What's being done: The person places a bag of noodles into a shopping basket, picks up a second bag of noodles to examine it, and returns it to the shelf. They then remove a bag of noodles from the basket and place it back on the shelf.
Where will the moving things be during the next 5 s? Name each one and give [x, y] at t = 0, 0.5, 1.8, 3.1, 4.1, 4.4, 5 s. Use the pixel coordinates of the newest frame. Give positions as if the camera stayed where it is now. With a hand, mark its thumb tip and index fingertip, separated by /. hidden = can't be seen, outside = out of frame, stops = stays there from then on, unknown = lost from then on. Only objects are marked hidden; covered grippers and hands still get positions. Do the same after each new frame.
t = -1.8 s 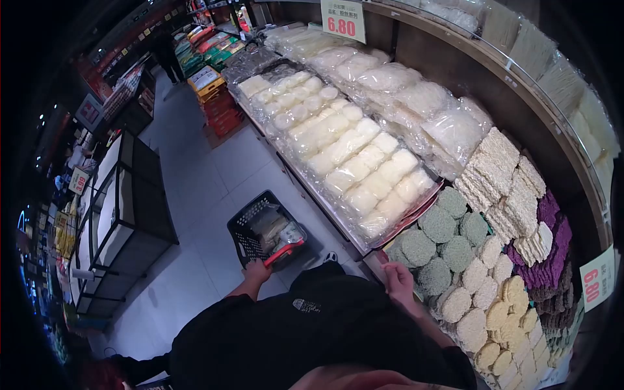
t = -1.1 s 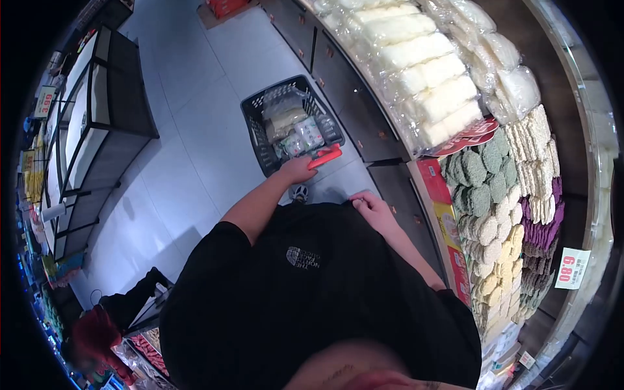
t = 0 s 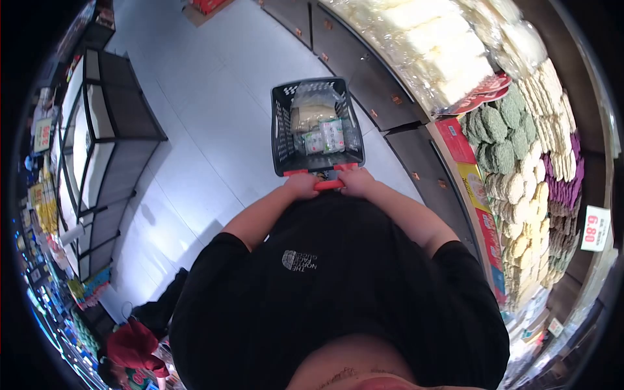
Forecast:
black shopping basket with red handle: [317, 127] [336, 154] [393, 298] [436, 323] [458, 327] [460, 328] [466, 335]
white and green vermicelli bag: [332, 136] [358, 167] [375, 308] [427, 327] [451, 332] [453, 333] [460, 339]
left hand: [316, 193]/[314, 189] [321, 220]/[318, 217] [349, 293]/[348, 285] [422, 317]/[421, 311] [450, 326]/[449, 321] [455, 322]/[455, 318] [467, 331]/[466, 327]
right hand: [344, 192]/[343, 182] [341, 213]/[342, 207] [352, 314]/[355, 308] [407, 329]/[404, 327] [438, 334]/[435, 332] [444, 334]/[441, 331] [454, 336]/[452, 333]

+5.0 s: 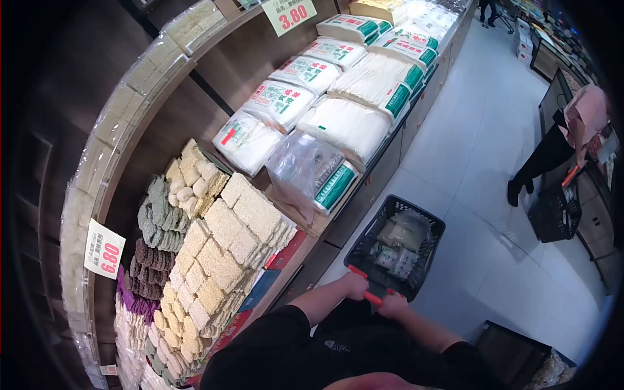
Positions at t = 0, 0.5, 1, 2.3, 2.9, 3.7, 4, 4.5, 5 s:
black shopping basket with red handle: [398, 249] [407, 193] [427, 164] [433, 132] [437, 126] [444, 134] [443, 144] stops
white and green vermicelli bag: [405, 263] [411, 211] [434, 182] [438, 149] [442, 141] [450, 142] [450, 149] [448, 150] [445, 152]
left hand: [359, 296]/[358, 293] [392, 243]/[390, 242] [407, 214]/[405, 214] [423, 179]/[420, 179] [425, 170]/[421, 170] [426, 146]/[423, 135] [414, 138]/[409, 131] [412, 138]/[408, 136] [415, 140]/[411, 137]
right hand: [380, 310]/[382, 306] [412, 257]/[416, 258] [427, 223]/[429, 226] [442, 194]/[442, 196] [442, 185]/[440, 188] [460, 160]/[464, 152] [460, 161]/[460, 156] [461, 161]/[461, 158] [463, 171]/[463, 167]

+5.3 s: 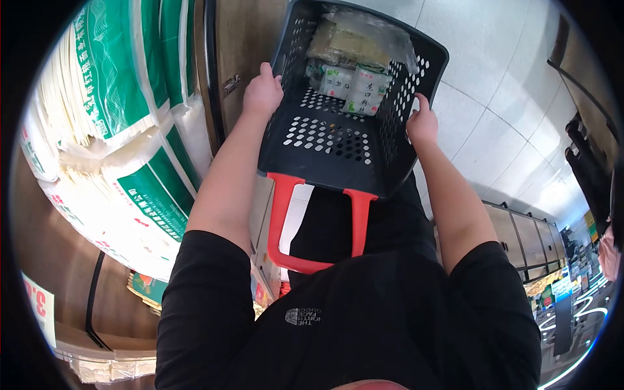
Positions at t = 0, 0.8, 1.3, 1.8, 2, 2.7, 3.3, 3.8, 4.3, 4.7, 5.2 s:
black shopping basket with red handle: [346, 107] [349, 98] [343, 96] [342, 95] [342, 94] [349, 105] [260, 360] [316, 249] [321, 256] [301, 226] [288, 153]
white and green vermicelli bag: [366, 93] [367, 85] [363, 80] [364, 92] [363, 92] [333, 93] [308, 367] [234, 379] [228, 383] [186, 388] outside
left hand: [278, 77]/[266, 73] [278, 76]/[265, 72] [273, 79]/[259, 73] [278, 78]/[264, 71] [277, 79]/[263, 73] [283, 80]/[262, 69] [283, 358]/[289, 339] [245, 372]/[234, 361] [244, 376]/[234, 366] [200, 380]/[187, 369] outside
right hand: [416, 113]/[417, 95] [418, 112]/[417, 94] [402, 99]/[412, 74] [352, 83]/[361, 59] [361, 88]/[364, 63] [344, 102]/[354, 79] outside/[302, 348] [316, 269]/[296, 258] [317, 265]/[270, 259] [316, 243]/[292, 225] [277, 208]/[294, 177]

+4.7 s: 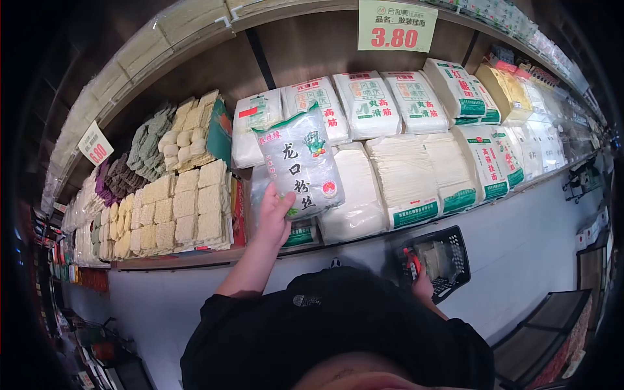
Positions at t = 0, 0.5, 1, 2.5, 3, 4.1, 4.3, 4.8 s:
black shopping basket with red handle: [436, 264] [452, 252] [467, 240] [476, 234] [475, 241] [467, 251] [467, 250] [468, 241]
white and green vermicelli bag: [299, 164] [367, 32] outside outside stops
left hand: [292, 194]/[288, 175] [360, 55]/[351, 45] outside outside [356, 220]/[352, 213] [389, 219]/[387, 205] [387, 108]/[385, 92] outside
right hand: [416, 278]/[423, 265] [426, 258]/[432, 260] [438, 253]/[439, 253] [449, 252]/[451, 252] [451, 245]/[453, 247] [437, 250]/[440, 252] stops

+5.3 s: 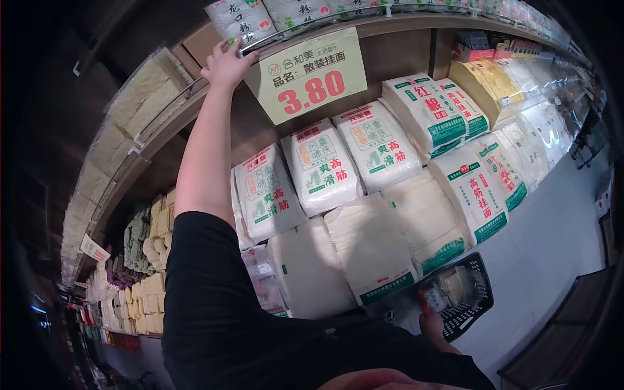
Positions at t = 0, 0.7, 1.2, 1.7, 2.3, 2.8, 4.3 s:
black shopping basket with red handle: [458, 295] [466, 306] [460, 317] [434, 333] [408, 369] [413, 375] outside
left hand: [258, 55]/[239, 40] [346, 308]/[345, 299] [346, 362]/[348, 356] outside outside outside outside
right hand: [424, 316]/[428, 316] [425, 314]/[430, 313] [429, 315]/[434, 313] [423, 359]/[429, 354] outside outside [474, 388]/[468, 381]

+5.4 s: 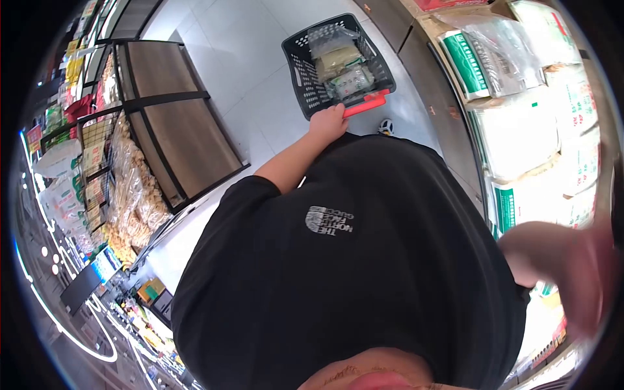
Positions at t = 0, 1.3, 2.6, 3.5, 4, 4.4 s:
black shopping basket with red handle: [338, 68] [291, 42] outside outside outside outside
left hand: [347, 120]/[339, 114] [322, 78]/[320, 80] [295, 40]/[292, 43] [274, 2]/[275, 7] outside outside

